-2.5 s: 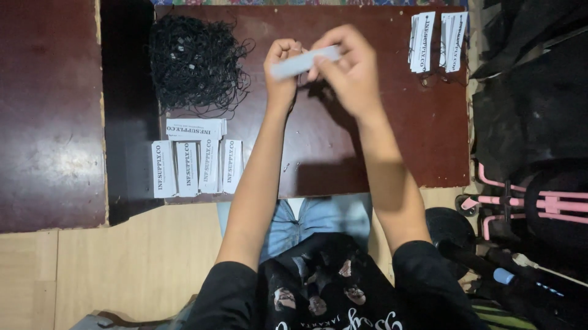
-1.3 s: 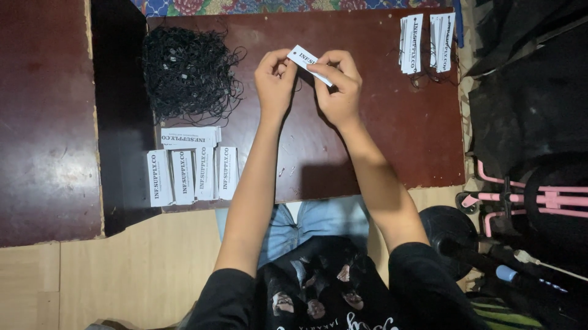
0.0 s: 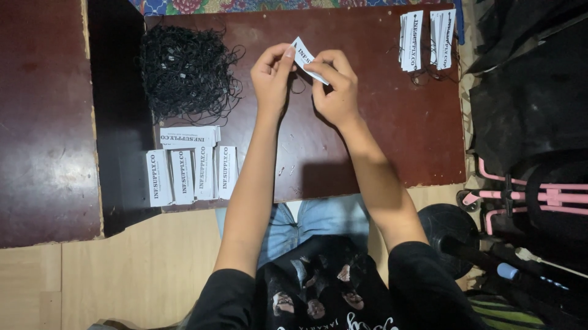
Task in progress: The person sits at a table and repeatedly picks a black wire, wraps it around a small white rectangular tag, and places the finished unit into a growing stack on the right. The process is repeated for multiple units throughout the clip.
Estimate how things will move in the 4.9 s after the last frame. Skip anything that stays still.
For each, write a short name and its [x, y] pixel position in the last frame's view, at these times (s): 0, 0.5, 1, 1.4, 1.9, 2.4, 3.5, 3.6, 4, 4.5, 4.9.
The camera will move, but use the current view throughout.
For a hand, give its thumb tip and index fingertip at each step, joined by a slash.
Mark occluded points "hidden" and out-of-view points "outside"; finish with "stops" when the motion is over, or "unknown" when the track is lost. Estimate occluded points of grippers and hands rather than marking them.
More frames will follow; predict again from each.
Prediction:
white printed tag: [310, 61] [314, 85] [295, 66] [298, 59] [295, 58] [394, 21] [415, 41] stops
thin black string: [298, 84] [307, 66] [300, 62] [295, 58] [293, 57] hidden hidden hidden hidden hidden hidden
thin black string: hidden hidden hidden hidden hidden hidden hidden hidden [252, 67] [278, 66] [297, 69]
left hand: [289, 52]/[292, 48] [306, 63]/[306, 64] [277, 51]/[279, 54] [279, 51]/[281, 49] [273, 50]/[275, 46] [290, 52]/[294, 52] [283, 61]/[256, 36] [288, 63]/[266, 37] [292, 59]/[292, 42] [253, 53]/[248, 39] [258, 52]/[250, 37]
right hand: [315, 77]/[307, 66] [312, 67]/[317, 60] [336, 69]/[337, 72] [304, 75]/[313, 62] [299, 82]/[305, 63] [390, 45]/[405, 33] [385, 46]/[401, 35] [365, 50]/[377, 36] [314, 75]/[315, 57] [296, 86]/[293, 68] [316, 75]/[321, 71]

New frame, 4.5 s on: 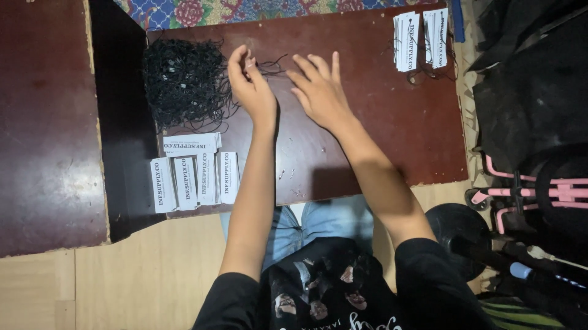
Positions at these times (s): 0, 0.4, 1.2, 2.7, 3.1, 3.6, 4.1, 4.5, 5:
white printed tag: [229, 177] [229, 177] [229, 177] [229, 177] [229, 177] [229, 176] [308, 57] [314, 59] [315, 67]
thin black string: [274, 72] [293, 75] [295, 84] [304, 74] [297, 77] [297, 77] [297, 69] [303, 70] [300, 65]
left hand: [249, 61]/[244, 48] [254, 60]/[245, 46] [275, 62]/[272, 54] [307, 71]/[307, 66] [306, 65]/[305, 64] [305, 67]/[305, 65] [303, 68]/[299, 62] [300, 62]/[297, 55] [300, 64]/[299, 57]
right hand: [293, 91]/[289, 74] [312, 79]/[316, 76] [305, 83]/[304, 73] [311, 70]/[311, 66] [229, 153]/[228, 139] [229, 158]/[224, 141] [309, 64]/[312, 53] [312, 72]/[318, 64] [314, 82]/[316, 61]

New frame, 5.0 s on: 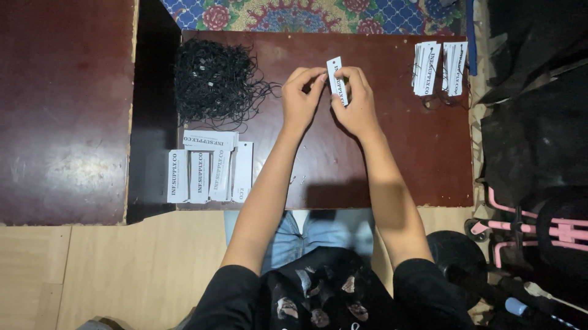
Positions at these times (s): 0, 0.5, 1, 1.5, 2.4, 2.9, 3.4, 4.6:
white printed tag: [338, 82] [335, 88] [334, 101] [337, 100] [326, 80] [326, 76] [441, 46] [459, 67]
thin black string: [324, 78] [323, 77] [331, 82] [338, 84] [325, 80] [325, 75] hidden hidden
left hand: [325, 77]/[324, 70] [323, 78]/[323, 72] [331, 84]/[332, 77] [335, 84]/[337, 79] [310, 70]/[312, 65] [308, 70]/[310, 65] [311, 70]/[316, 67] [315, 73]/[320, 73]
right hand: [335, 95]/[340, 76] [329, 98]/[333, 69] [335, 85]/[338, 80] [342, 83]/[347, 82] [324, 96]/[335, 84] [326, 93]/[334, 78] [430, 66]/[445, 59] [450, 77]/[465, 75]

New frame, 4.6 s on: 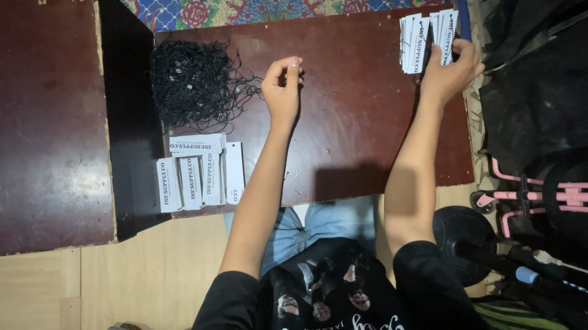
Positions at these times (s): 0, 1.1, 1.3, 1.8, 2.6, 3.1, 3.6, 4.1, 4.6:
thin black string: hidden [264, 93] [260, 91] [269, 86] [280, 77] [291, 77] [324, 67] [308, 72] [306, 70]
left hand: [295, 62]/[300, 62] [217, 68]/[223, 64] [218, 67]/[225, 63] [236, 61]/[242, 58] [256, 57]/[265, 60] [248, 57]/[259, 62] [279, 60]/[276, 55] [310, 73]/[304, 64] [305, 71]/[304, 63]
right hand: [438, 50]/[454, 46] [282, 110]/[275, 94] [278, 104]/[268, 98] [286, 84]/[283, 81] [293, 86]/[291, 73] [316, 61]/[315, 61] [334, 50]/[327, 53] [313, 63]/[311, 63] [310, 65]/[309, 63]

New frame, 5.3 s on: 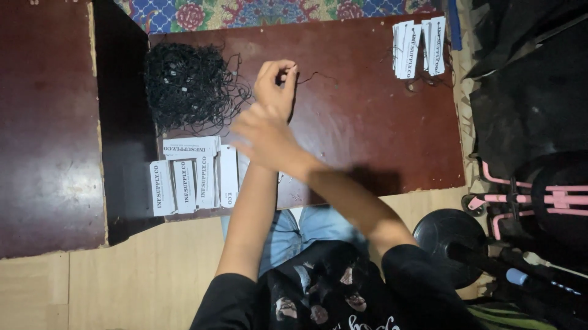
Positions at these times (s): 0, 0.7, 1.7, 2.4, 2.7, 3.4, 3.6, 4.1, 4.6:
white printed tag: [229, 175] [240, 143] [309, 76] [313, 75] [316, 76] [299, 75] [299, 71] [383, 31] [413, 48]
thin black string: [315, 74] [318, 74] [294, 75] [300, 73] [305, 70] [296, 74] [298, 69] hidden hidden
left hand: [295, 68]/[292, 65] [299, 68]/[294, 67] [294, 71]/[293, 65] [300, 73]/[303, 66] [297, 69]/[298, 67] [277, 62]/[280, 59] [278, 63]/[280, 59] [276, 61]/[282, 61] [280, 62]/[285, 64]
right hand: [234, 146]/[233, 131] [241, 134]/[241, 128] [301, 74]/[304, 63] [306, 72]/[308, 65] [313, 73]/[316, 71] [304, 88]/[311, 71] [300, 85]/[306, 67] [377, 50]/[389, 39] [404, 61]/[424, 52]

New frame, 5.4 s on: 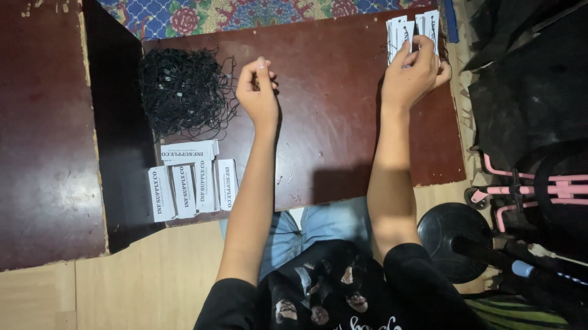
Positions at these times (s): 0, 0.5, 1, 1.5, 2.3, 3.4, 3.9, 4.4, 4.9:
thin black string: hidden hidden hidden [255, 86] [293, 84] [302, 66] [305, 64] [311, 74] [311, 74]
left hand: [262, 64]/[269, 66] [257, 69]/[241, 56] [270, 71]/[271, 56] [214, 76]/[210, 65] [251, 66]/[254, 58] [296, 73]/[297, 69] stops
right hand: [407, 45]/[412, 42] [407, 44]/[408, 47] [340, 58]/[343, 52] [280, 104]/[263, 92] [312, 77]/[314, 68] [305, 72]/[306, 71] [265, 108]/[267, 102] [228, 176]/[220, 155] [227, 155]/[219, 154]

